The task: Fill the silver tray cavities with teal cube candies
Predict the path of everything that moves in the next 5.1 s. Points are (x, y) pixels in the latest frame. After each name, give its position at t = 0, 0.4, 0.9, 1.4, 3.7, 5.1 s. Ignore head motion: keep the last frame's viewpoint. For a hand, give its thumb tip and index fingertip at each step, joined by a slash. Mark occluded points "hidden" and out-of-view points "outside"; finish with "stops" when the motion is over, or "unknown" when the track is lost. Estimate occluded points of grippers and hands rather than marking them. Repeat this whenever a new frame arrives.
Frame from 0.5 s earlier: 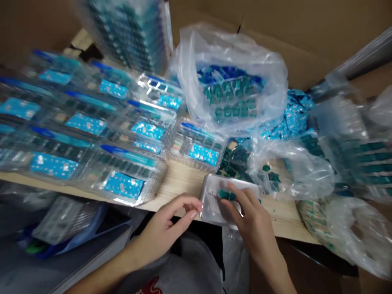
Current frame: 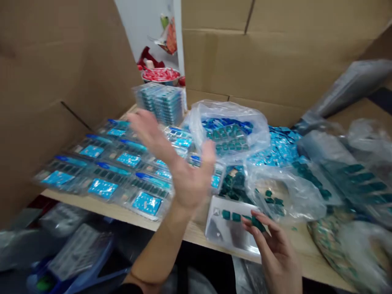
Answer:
teal cube candy: (258, 224) (266, 234) (241, 236) (233, 242) (215, 213) (214, 215)
right hand: (252, 228)/(256, 218) (275, 241)/(268, 226) (248, 239)/(248, 234) (233, 248)/(237, 232) (290, 264)/(286, 253) (243, 256)/(260, 231)

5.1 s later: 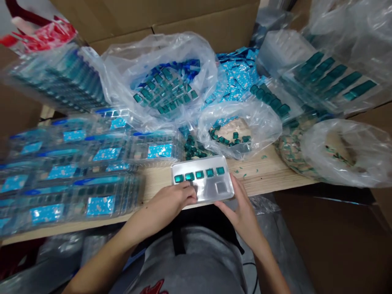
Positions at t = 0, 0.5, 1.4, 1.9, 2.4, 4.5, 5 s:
clear silvery plastic tray: (203, 180) (203, 180) (211, 178) (206, 182) (152, 161) (330, 83) (339, 80)
clear silvery plastic tray: hidden hidden hidden hidden (201, 183) hidden (199, 172)
teal cube candy: (190, 176) (187, 175) (180, 188) (189, 192) (159, 179) hidden hidden
teal cube candy: (179, 179) (176, 176) (171, 191) (178, 195) (155, 190) hidden hidden
left hand: (196, 196)/(194, 207) (189, 200)/(191, 209) (196, 215)/(199, 227) (192, 218)/(195, 229) (113, 192)/(119, 193) unknown
right hand: (218, 199)/(228, 172) (225, 199)/(230, 178) (200, 226)/(201, 221) (209, 211)/(212, 215) (200, 207)/(193, 218) (355, 50)/(361, 38) (212, 140)/(218, 136)

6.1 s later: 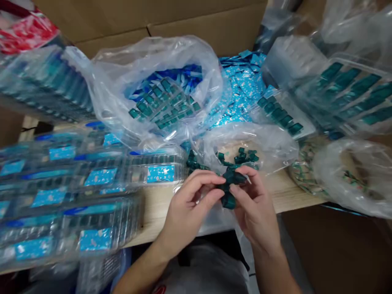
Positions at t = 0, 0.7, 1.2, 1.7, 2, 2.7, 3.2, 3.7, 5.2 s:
handful of teal cube candies: (232, 186) (231, 192) (231, 202) (206, 227) (209, 231) (216, 255) (213, 263) (210, 271) hidden
teal cube candy: hidden hidden hidden hidden (202, 224) (193, 246) (192, 244) (192, 263) (173, 257)
left hand: (224, 189)/(227, 182) (172, 205)/(173, 200) (179, 210)/(186, 204) (196, 220)/(199, 211) (196, 233)/(200, 226) (204, 252)/(188, 251) (197, 249)/(190, 255) (190, 263)/(187, 268) (176, 265)/(182, 260)
right hand: (227, 183)/(235, 171) (232, 185)/(232, 178) (230, 202)/(231, 191) (205, 229)/(201, 211) (202, 231)/(200, 216) (202, 244)/(189, 239) (201, 249)/(185, 246) (195, 265)/(189, 259) (191, 259)/(167, 258)

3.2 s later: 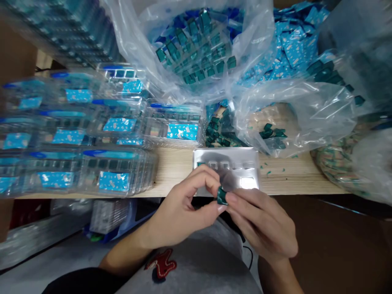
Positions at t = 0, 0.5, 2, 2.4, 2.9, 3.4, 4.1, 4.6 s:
handful of teal cube candies: (251, 215) (247, 221) hidden hidden hidden (237, 175) (254, 188) (288, 193)
teal cube candy: (223, 196) (225, 211) (203, 204) (207, 195) (209, 165) hidden hidden (213, 166)
teal cube candy: hidden hidden hidden hidden hidden hidden (226, 175) (226, 164)
left hand: (227, 203)/(222, 205) (224, 211)/(221, 214) (211, 209)/(208, 210) (209, 199)/(209, 198) (195, 171)/(203, 163) (211, 178)/(217, 166) (222, 181)/(225, 171) (216, 171)/(229, 159)
right hand: (228, 204)/(224, 192) (227, 215)/(222, 207) (216, 212)/(202, 200) (214, 202)/(202, 186) (215, 168)/(208, 159) (237, 158)/(220, 150) (232, 184)/(229, 172) (266, 183)/(272, 173)

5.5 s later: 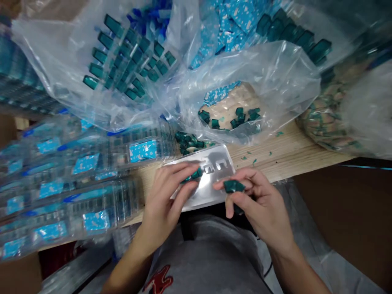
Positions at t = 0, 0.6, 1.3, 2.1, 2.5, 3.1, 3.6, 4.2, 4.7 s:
handful of teal cube candies: (236, 196) (238, 203) (280, 193) (257, 171) (243, 188) (249, 205) (237, 203) (248, 192) (318, 179)
teal cube candy: (233, 186) (218, 193) (208, 169) (213, 167) (215, 168) stops
teal cube candy: hidden hidden hidden hidden hidden hidden (224, 204) (232, 193) (192, 198)
left hand: (197, 184)/(205, 169) (202, 206)/(219, 192) (213, 178)/(207, 169) (219, 176)/(211, 165) (232, 193)/(241, 184) (223, 193)/(234, 191) (222, 204)/(233, 202) (218, 201)/(232, 189) (195, 197)/(198, 193)
right hand: (227, 187)/(233, 182) (216, 195)/(211, 187) (258, 174)/(254, 166) (258, 173)/(260, 157) (247, 188)/(244, 181) (239, 198)/(237, 198) (238, 203)/(248, 204) (245, 188)/(253, 189) (289, 172)/(310, 180)

